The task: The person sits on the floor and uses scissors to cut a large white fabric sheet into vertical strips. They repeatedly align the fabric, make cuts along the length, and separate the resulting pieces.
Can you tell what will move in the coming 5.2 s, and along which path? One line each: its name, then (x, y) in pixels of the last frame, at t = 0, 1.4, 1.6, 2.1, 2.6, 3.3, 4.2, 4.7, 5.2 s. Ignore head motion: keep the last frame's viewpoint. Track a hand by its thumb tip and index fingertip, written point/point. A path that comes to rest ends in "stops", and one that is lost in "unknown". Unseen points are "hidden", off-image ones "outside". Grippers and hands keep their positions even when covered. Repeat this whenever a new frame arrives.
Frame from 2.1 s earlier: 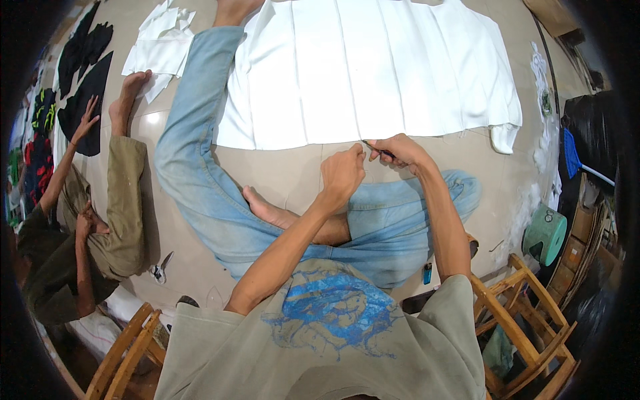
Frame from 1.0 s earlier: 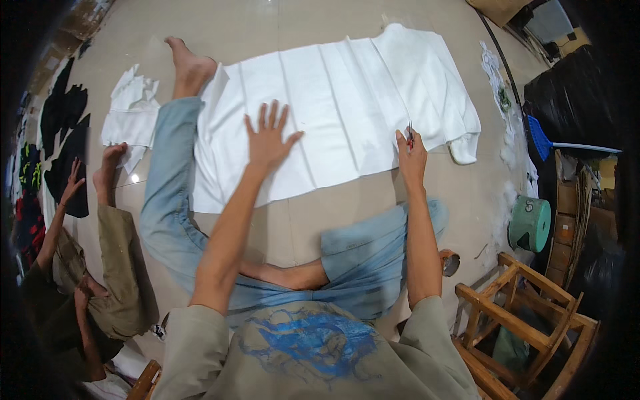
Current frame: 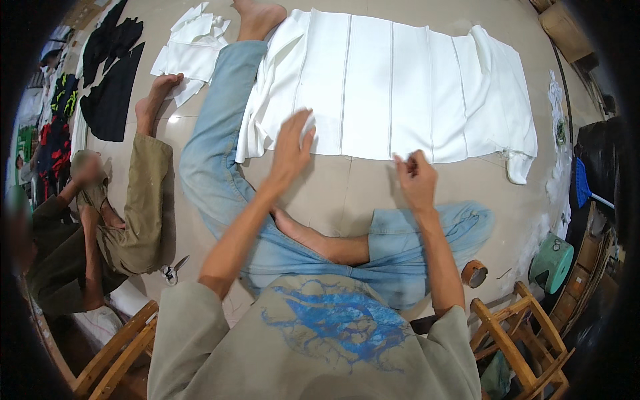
large white fabric sheet: (388, 88) (379, 89) (377, 88) (377, 90) (380, 90) (379, 95) (382, 101) (384, 102) (397, 99)
small red-handled thread scissors: (411, 166) (358, 160) (356, 160) (387, 159) (364, 157) (380, 163) (370, 170) (372, 176) (420, 152)
left hand: (314, 131)/(311, 113) (348, 162)/(350, 167) (348, 163)/(351, 167) (353, 207)/(340, 207) (335, 147)/(345, 158) (342, 151)/(343, 165) (339, 153)/(339, 167) (342, 166)/(338, 188) (353, 130)/(341, 101)
right hand: (393, 162)/(403, 156) (351, 154)/(363, 173) (349, 153)/(362, 172) (367, 162)/(380, 166) (361, 158)/(363, 150) (369, 156)/(368, 162) (360, 155)/(350, 167) (362, 172)/(357, 186) (412, 157)/(416, 158)

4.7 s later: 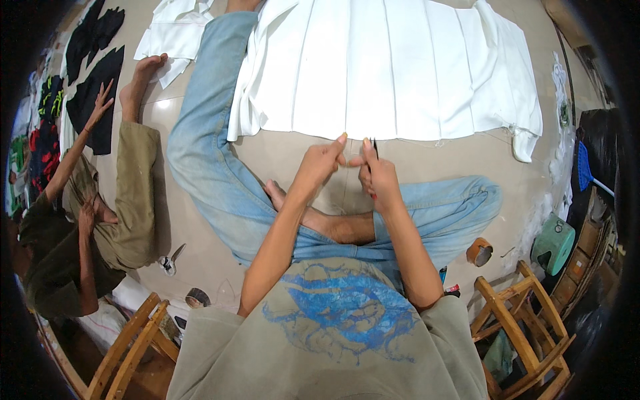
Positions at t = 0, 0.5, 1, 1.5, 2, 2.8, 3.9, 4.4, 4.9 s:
large white fabric sheet: (385, 70) (399, 67) (392, 64) (398, 68) (401, 66) (389, 65) (394, 68) (417, 68) (408, 48)
small red-handled thread scissors: (375, 149) (424, 124) (410, 152) (431, 148) (406, 123) (433, 151) (453, 134) (502, 113) (465, 106)
left hand: (342, 140)/(338, 164) (352, 100)/(338, 70) (389, 140)/(381, 137) (395, 143)/(394, 150) (402, 149)/(400, 150) (402, 149)/(408, 156) (417, 211)/(415, 201) (421, 106)/(419, 77) (309, 77)/(300, 49)
right hand: (364, 145)/(359, 160) (416, 129)/(420, 130) (397, 152)/(397, 152) (417, 140)/(420, 142) (395, 130)/(413, 121) (433, 144)/(432, 157) (443, 131)/(454, 147) (499, 109)/(497, 105) (466, 109)/(466, 94)

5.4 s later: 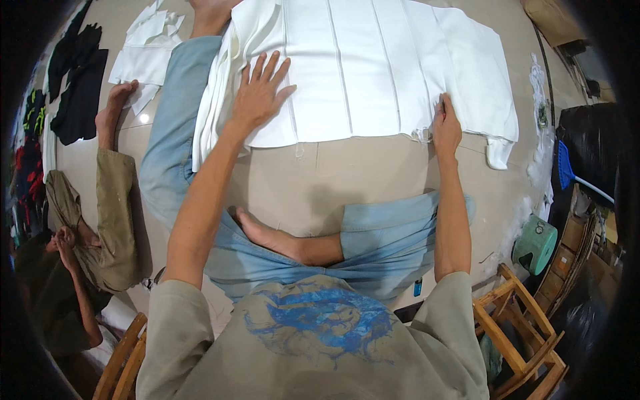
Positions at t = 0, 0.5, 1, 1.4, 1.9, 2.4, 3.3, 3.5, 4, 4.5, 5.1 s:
large white fabric sheet: (355, 70) (346, 73) (346, 73) (333, 72) (330, 77) (331, 75) (360, 74) (360, 74) (355, 77) (349, 80) (360, 80)
small red-handled thread scissors: (442, 108) (353, 146) (352, 168) (328, 150) (322, 148) (321, 147) (369, 139) (370, 148) (394, 147) (365, 143) (439, 148)
left hand: (292, 88)/(287, 59) (302, 156)/(288, 152) (302, 153)/(298, 156) (305, 162)/(304, 164) (306, 163)/(306, 165) (306, 164)/(306, 165) (349, 154)/(347, 147) (351, 153)/(354, 153) (360, 148)/(365, 152) (361, 150)/(369, 155) (403, 160)/(404, 164)
right hand: (438, 106)/(442, 96) (346, 140)/(348, 142) (342, 168)/(340, 175) (315, 144)/(328, 162) (308, 142)/(324, 156) (308, 142)/(324, 155) (361, 142)/(365, 143) (361, 148)/(362, 153) (392, 143)/(387, 157) (361, 142)/(380, 155) (436, 136)/(433, 151)

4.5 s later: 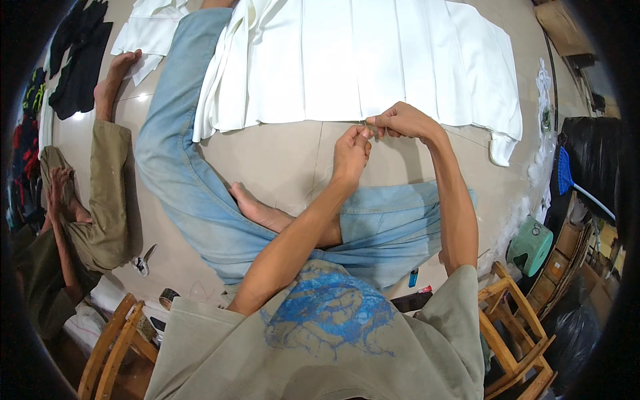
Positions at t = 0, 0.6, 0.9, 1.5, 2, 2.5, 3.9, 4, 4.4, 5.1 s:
large white fabric sheet: (360, 60) (371, 60) (385, 61) (393, 63) (386, 65) (383, 66) (385, 56) (386, 60) (375, 60) (368, 66)
small red-handled thread scissors: (372, 124) (446, 136) (419, 126) (424, 142) (419, 128) (418, 128) (434, 111) (449, 117) (438, 128) (383, 147)
left hand: (367, 131)/(375, 137) (410, 145)/(410, 148) (416, 155)/(413, 151) (411, 126)/(418, 134) (413, 130)/(416, 138) (412, 131)/(416, 138) (288, 77)/(276, 48) (278, 75)/(267, 47) (260, 73)/(252, 49) (339, 129)/(349, 136)
right hand: (368, 122)/(386, 137) (444, 123)/(439, 139) (408, 124)/(417, 130) (423, 135)/(422, 137) (418, 120)/(428, 139) (413, 119)/(429, 139) (434, 113)/(437, 103) (442, 116)/(447, 109) (431, 122)/(438, 118) (378, 134)/(366, 137)

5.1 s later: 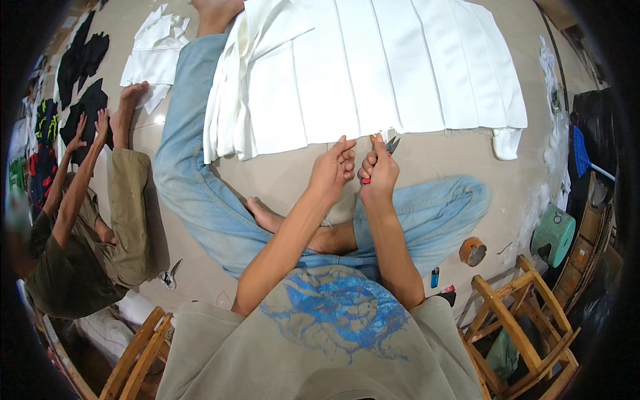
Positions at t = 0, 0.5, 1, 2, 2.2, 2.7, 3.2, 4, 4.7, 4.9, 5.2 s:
large white fabric sheet: (362, 72) (366, 62) (365, 61) (364, 73) (364, 73) (366, 73) (364, 73) (372, 70) (382, 76) (390, 78) (390, 73)
small red-handled thread scissors: (388, 150) (386, 139) (388, 141) (361, 153) (361, 154) (362, 161) (360, 153) (399, 154) (437, 141) (422, 129) (430, 129)
left hand: (343, 137)/(354, 143) (343, 126)/(349, 140) (354, 130)/(351, 145) (355, 135)/(348, 147) (355, 134)/(347, 147) (354, 134)/(346, 147) (354, 135)/(348, 147) (353, 133)/(350, 143) (391, 141)/(396, 147) (397, 140)/(401, 142) (403, 127)/(411, 135)
right hand: (381, 138)/(371, 142) (376, 127)/(373, 137) (379, 131)/(374, 145) (370, 142)/(356, 162) (369, 143)/(356, 162) (372, 149)/(356, 166) (369, 141)/(355, 160) (414, 149)/(386, 157) (424, 128)/(419, 136) (410, 123)/(414, 135) (419, 123)/(413, 135)

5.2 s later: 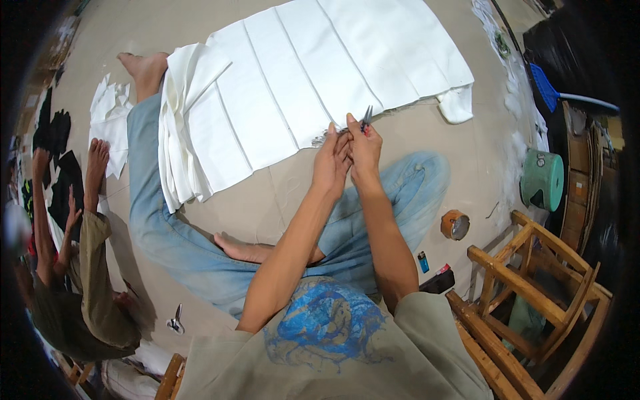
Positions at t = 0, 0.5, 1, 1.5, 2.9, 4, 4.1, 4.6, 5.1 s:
large white fabric sheet: (308, 80) (303, 86) stops
small red-handled thread scissors: (366, 120) (371, 124) (376, 150) (355, 154) (360, 153) (362, 134) (360, 135) (347, 152) (347, 150)
left hand: (335, 127)/(348, 132) (342, 128)/(346, 142) (338, 135)/(342, 147) stops
right hand: (353, 118)/(351, 131) (358, 121)/(354, 133) (368, 134)/(367, 147) (356, 142)/(355, 164) (356, 137)/(352, 159) (352, 130)/(347, 146) (355, 130)/(346, 146) (353, 141)/(343, 162) (351, 139)/(344, 160)

